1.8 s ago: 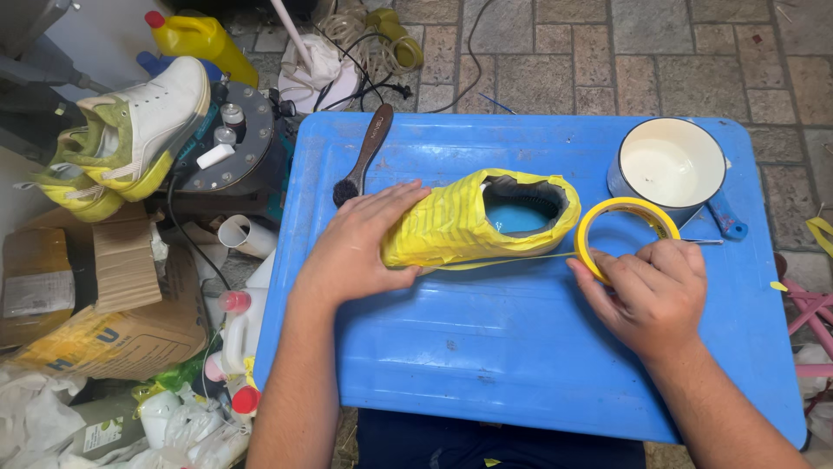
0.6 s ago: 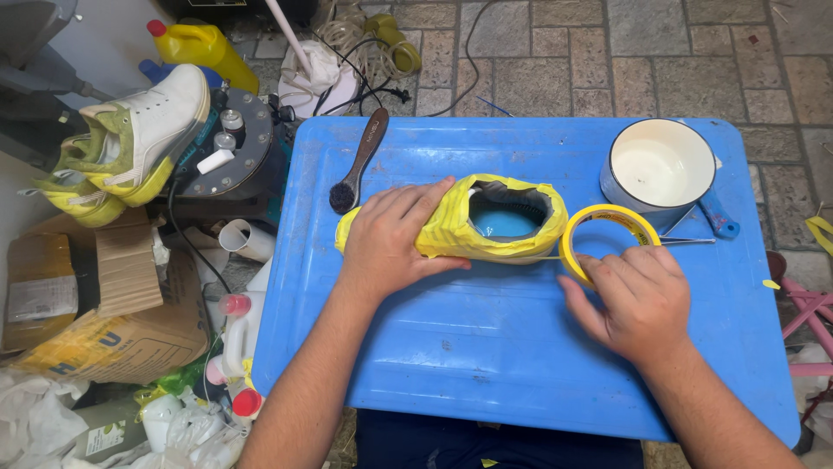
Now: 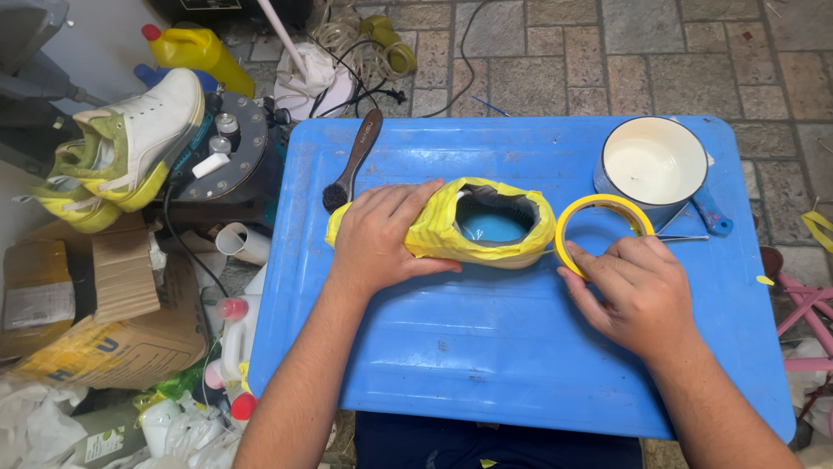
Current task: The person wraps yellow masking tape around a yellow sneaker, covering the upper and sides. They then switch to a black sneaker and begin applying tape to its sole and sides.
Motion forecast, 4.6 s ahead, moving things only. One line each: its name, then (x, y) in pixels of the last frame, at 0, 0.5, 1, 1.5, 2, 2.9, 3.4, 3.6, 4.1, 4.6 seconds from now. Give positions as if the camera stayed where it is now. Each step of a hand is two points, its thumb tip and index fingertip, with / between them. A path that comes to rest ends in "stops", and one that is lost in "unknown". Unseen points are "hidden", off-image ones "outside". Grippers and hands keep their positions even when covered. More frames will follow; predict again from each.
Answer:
sneaker covered in yellow tape: (440, 224) (443, 237) (430, 230) (473, 239) (475, 236) (452, 199) (447, 199) (447, 203) (439, 204) (434, 211)
roll of yellow masking tape: (604, 238) (599, 245) (592, 253) (616, 281) (579, 294) (524, 252) (485, 277) (489, 275) (509, 261) (549, 239)
left hand: (460, 272)/(439, 181) (456, 284)/(448, 196) (521, 299)/(487, 241) (545, 339)/(536, 305) (541, 352)/(518, 312) (480, 310)/(439, 271) (415, 295)/(418, 250) (413, 292)/(419, 253) (401, 277)/(397, 248) (404, 277)/(384, 254)
right hand: (566, 274)/(572, 251) (558, 277)/(566, 252) (579, 299)/(561, 260) (596, 327)/(605, 311) (580, 344)/(571, 312) (500, 293)/(513, 281) (499, 325)/(506, 306) (494, 322)/(506, 306) (529, 300)/(535, 289) (521, 282)/(541, 275)

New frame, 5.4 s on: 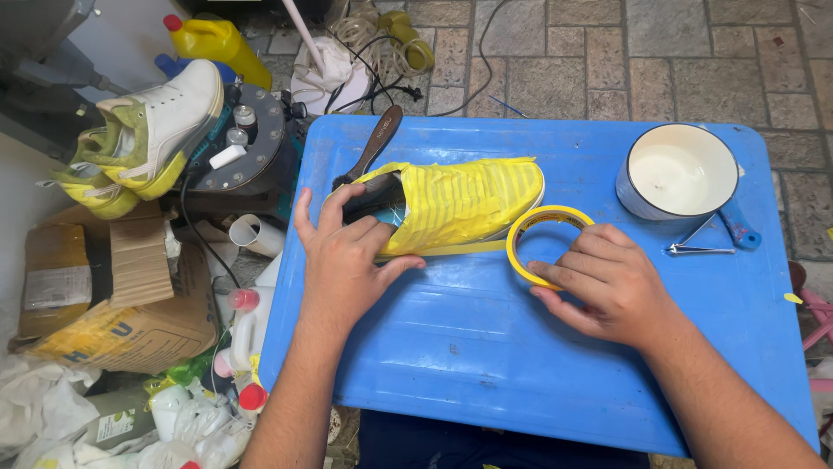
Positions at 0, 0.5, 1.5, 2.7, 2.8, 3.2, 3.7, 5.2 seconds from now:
sneaker covered in yellow tape: (436, 208) (432, 207) (434, 206) (433, 205) (433, 205) (434, 206) (434, 205) (415, 207)
roll of yellow masking tape: (552, 246) (543, 248) (539, 259) (562, 247) (561, 247) (561, 248) (560, 249) (575, 222)
left hand: (421, 270)/(389, 239) (446, 256)/(398, 218) (442, 249)/(390, 220) (465, 253)/(395, 186) (462, 253)/(402, 185) (469, 244)/(408, 180) (458, 259)/(437, 182) (466, 263)/(462, 225)
right hand: (538, 290)/(536, 271) (525, 291)/(521, 272) (523, 316)/(530, 279) (547, 290)/(546, 275) (547, 287)/(547, 272) (543, 289)/(546, 275) (544, 288)/(542, 275) (544, 265)/(552, 248)

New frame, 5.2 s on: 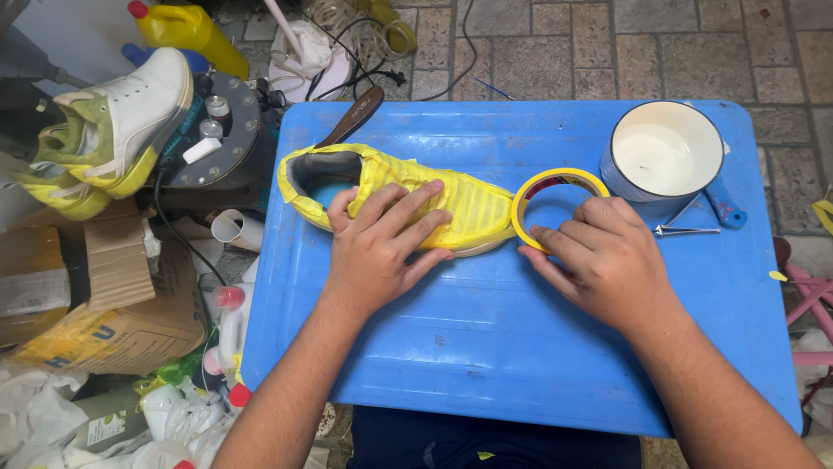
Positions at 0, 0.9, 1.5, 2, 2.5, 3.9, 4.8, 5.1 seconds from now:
roll of yellow masking tape: (561, 211) (566, 205) (565, 204) (569, 205) (567, 215) (547, 212) (525, 241) (517, 240)
left hand: (451, 255)/(445, 217) (459, 244)/(447, 215) (473, 249)/(472, 238) (509, 241)/(507, 159) (506, 251)/(507, 210) (502, 269)/(498, 252) (492, 294)/(478, 273) (475, 290)/(466, 278)
right hand: (530, 256)/(538, 238) (529, 244)/(541, 228) (529, 243)/(540, 221) (532, 252)/(543, 227) (523, 258)/(549, 248) (523, 255)/(529, 237) (526, 294)/(508, 263) (511, 288)/(500, 263)

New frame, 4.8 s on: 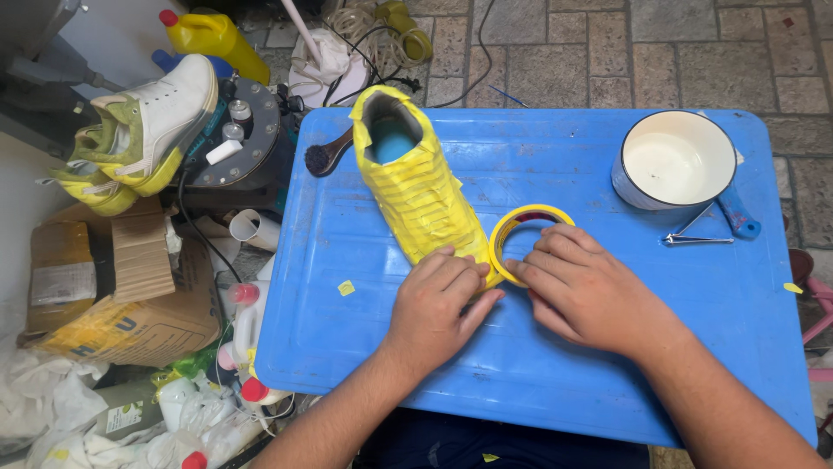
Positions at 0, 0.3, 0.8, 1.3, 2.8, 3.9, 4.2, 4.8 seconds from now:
roll of yellow masking tape: (532, 245) (524, 243) (516, 238) (519, 233) (529, 228) (542, 217) (537, 229) (511, 216)
small blade with yellow grip: hidden hidden (621, 279) (621, 279) (500, 271) (513, 285) (554, 301) hidden
left hand: (499, 296)/(485, 275) (482, 293)/(473, 280) (479, 267)/(494, 239) (502, 235)/(496, 215) (520, 201)/(502, 198) (523, 193)/(508, 187) (527, 203)/(507, 194) (491, 310)/(475, 255)
right hand: (533, 297)/(515, 266) (517, 291)/(507, 266) (501, 291)/(500, 258) (501, 284)/(504, 252) (497, 291)/(506, 281) (504, 301)/(518, 294) (547, 310)/(571, 310) (538, 277)/(549, 266)

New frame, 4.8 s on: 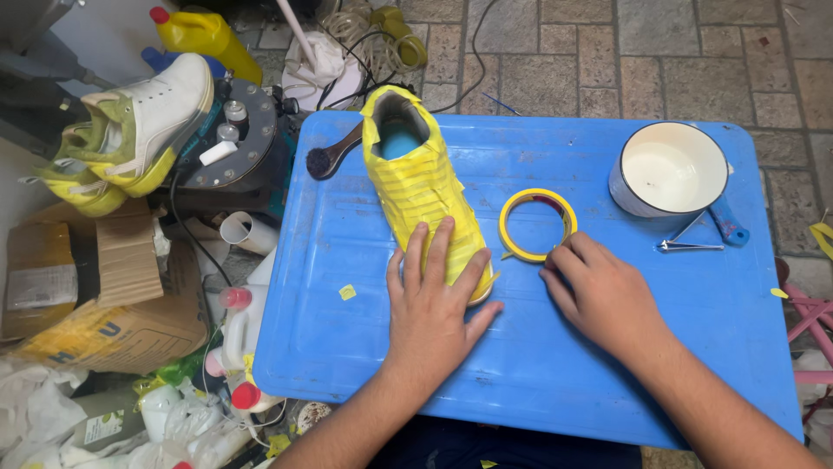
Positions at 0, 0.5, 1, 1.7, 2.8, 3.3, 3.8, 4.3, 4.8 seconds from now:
sneaker covered in yellow tape: (422, 193) (412, 208) (404, 210) (404, 213) (428, 218) (418, 227) (422, 232) (417, 239) (447, 263)
left hand: (499, 309)/(486, 253) (406, 328)/(400, 310) (409, 315)/(395, 314) (406, 316)/(354, 268) (424, 315)/(422, 293) (416, 280)/(397, 275) (403, 274)/(360, 264) (383, 266)/(341, 209) (420, 280)/(371, 184)
right hand: (544, 277)/(555, 267) (482, 269)/(486, 247) (444, 290)/(448, 254) (426, 313)/(421, 294) (440, 313)/(487, 204) (450, 312)/(474, 198) (468, 295)/(473, 208) (445, 297)/(473, 211) (472, 331)/(487, 239)

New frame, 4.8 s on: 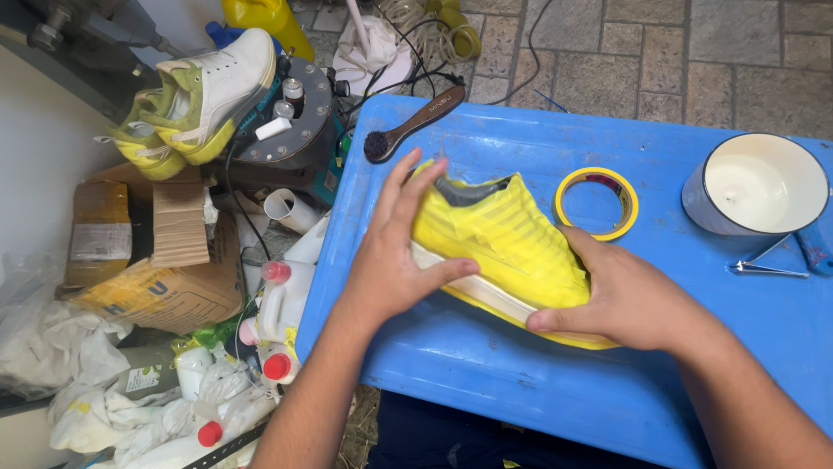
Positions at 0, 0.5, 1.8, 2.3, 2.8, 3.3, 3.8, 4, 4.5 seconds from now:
sneaker covered in yellow tape: (501, 255) (501, 258) (458, 240) (512, 182) (529, 182) stops
roll of yellow masking tape: (596, 205) (596, 205) (604, 185) (630, 223) (581, 283) (572, 285) (573, 266) (561, 271) (594, 255)
left hand: (475, 269)/(434, 168) (480, 258)/(401, 154) (405, 261)/(356, 220) (476, 202)/(421, 151) (554, 307)/(545, 268) (533, 302)/(527, 294) (505, 303)/(500, 295) (484, 295)/(478, 290) (478, 305)/(471, 297)
right hand: (523, 327)/(541, 235) (543, 284)/(552, 222) (598, 229)/(597, 207) (635, 269)/(645, 251) (583, 330)/(579, 310) (579, 334)/(569, 310) (566, 317)/(576, 294) (574, 317)/(575, 295) (600, 299)/(612, 282)

